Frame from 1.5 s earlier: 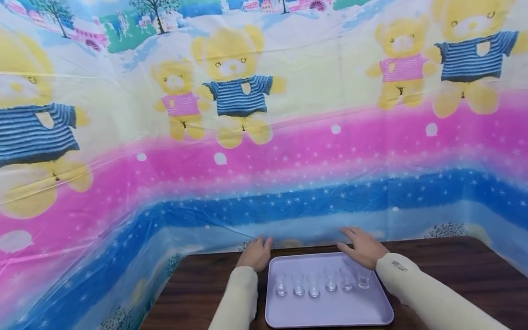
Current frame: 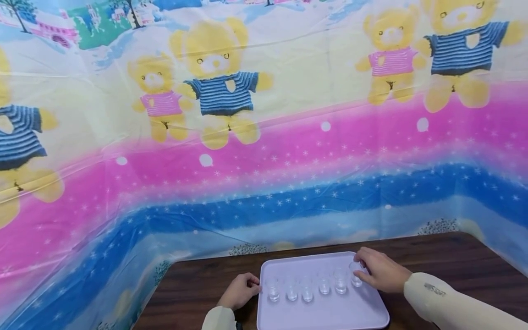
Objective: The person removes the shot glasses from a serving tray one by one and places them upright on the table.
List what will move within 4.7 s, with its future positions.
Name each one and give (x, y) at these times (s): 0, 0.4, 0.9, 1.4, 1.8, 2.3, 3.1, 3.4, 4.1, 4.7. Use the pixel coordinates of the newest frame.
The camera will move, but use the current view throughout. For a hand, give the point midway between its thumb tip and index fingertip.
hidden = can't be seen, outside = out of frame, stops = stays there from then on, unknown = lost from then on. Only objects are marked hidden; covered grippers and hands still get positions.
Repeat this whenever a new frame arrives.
clear shot glass: (357, 276) (362, 256) (368, 250) stops
clear shot glass: (341, 283) (341, 283) (341, 283) (341, 283) (341, 283) (341, 283) (341, 283) (341, 282) (342, 281) (357, 265)
right hand: (344, 262) (351, 247) (356, 240) (357, 243) (354, 239) (339, 248) (328, 268) (329, 269) (330, 270) (344, 256)

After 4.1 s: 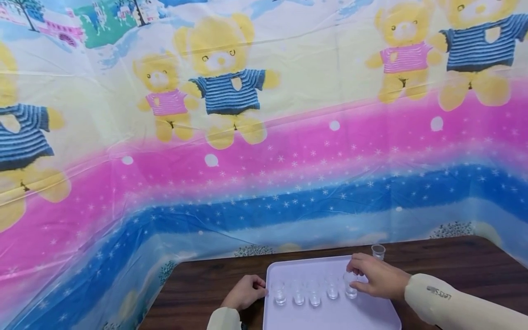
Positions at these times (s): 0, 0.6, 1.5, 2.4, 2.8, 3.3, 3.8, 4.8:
clear shot glass: (351, 286) (367, 270) (387, 268) stops
clear shot glass: (332, 289) (332, 289) (332, 289) (332, 289) (332, 289) (332, 289) (331, 288) (358, 278)
right hand: (338, 274) (353, 259) (373, 259) (358, 255) (342, 263) (327, 270) (321, 273) (345, 267)

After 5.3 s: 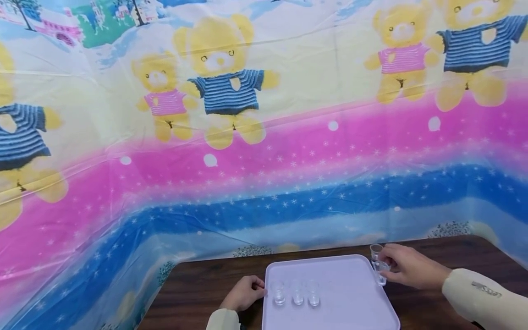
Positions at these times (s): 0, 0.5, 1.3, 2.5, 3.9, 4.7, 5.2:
clear shot glass: (381, 274) (393, 279) (392, 281) (393, 276) stops
clear shot glass: (314, 295) (314, 295) (314, 295) (314, 295) (323, 291) (361, 284) (385, 278)
right hand: (368, 263) (378, 268) (379, 268) (321, 273) (311, 278) (348, 270) (370, 268)

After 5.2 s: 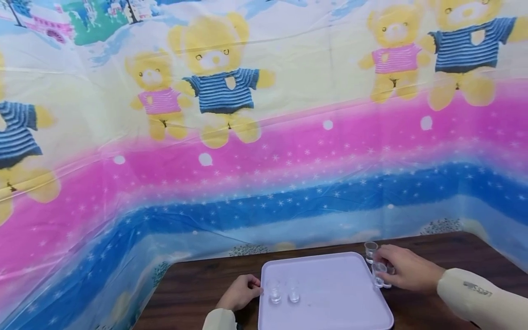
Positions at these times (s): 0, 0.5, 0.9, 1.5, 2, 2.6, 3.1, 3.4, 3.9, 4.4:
clear shot glass: (379, 274) (391, 283) (396, 286) stops
right hand: (364, 265) (376, 272) (381, 277) (382, 278) (376, 270) (341, 266) (312, 264) (298, 268) (286, 277) (285, 280)

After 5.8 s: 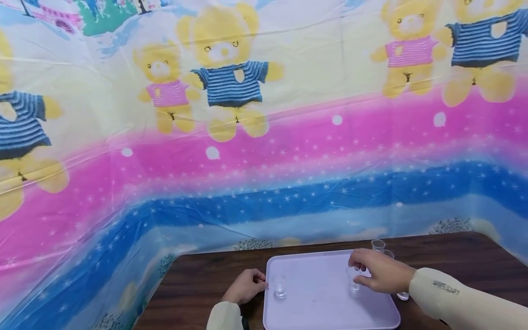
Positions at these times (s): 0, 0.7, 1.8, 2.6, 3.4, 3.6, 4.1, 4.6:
clear shot glass: (354, 280) (377, 285) (418, 303) stops
right hand: (340, 269) (362, 273) (398, 290) (383, 278) (331, 266) (319, 266) (291, 269) (275, 274)

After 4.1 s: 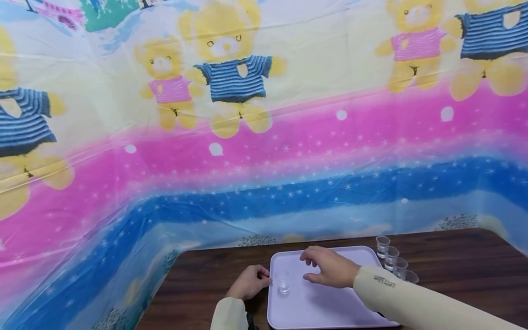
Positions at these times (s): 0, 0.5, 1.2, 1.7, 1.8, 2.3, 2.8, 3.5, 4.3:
clear shot glass: (284, 284) (284, 284) (285, 282) (293, 278) (300, 276) (329, 271) (354, 268) (382, 282) (419, 307)
right hand: (295, 265) (278, 270) (277, 271) (285, 268) (292, 267) (318, 261) (342, 260) (369, 273) (405, 294)

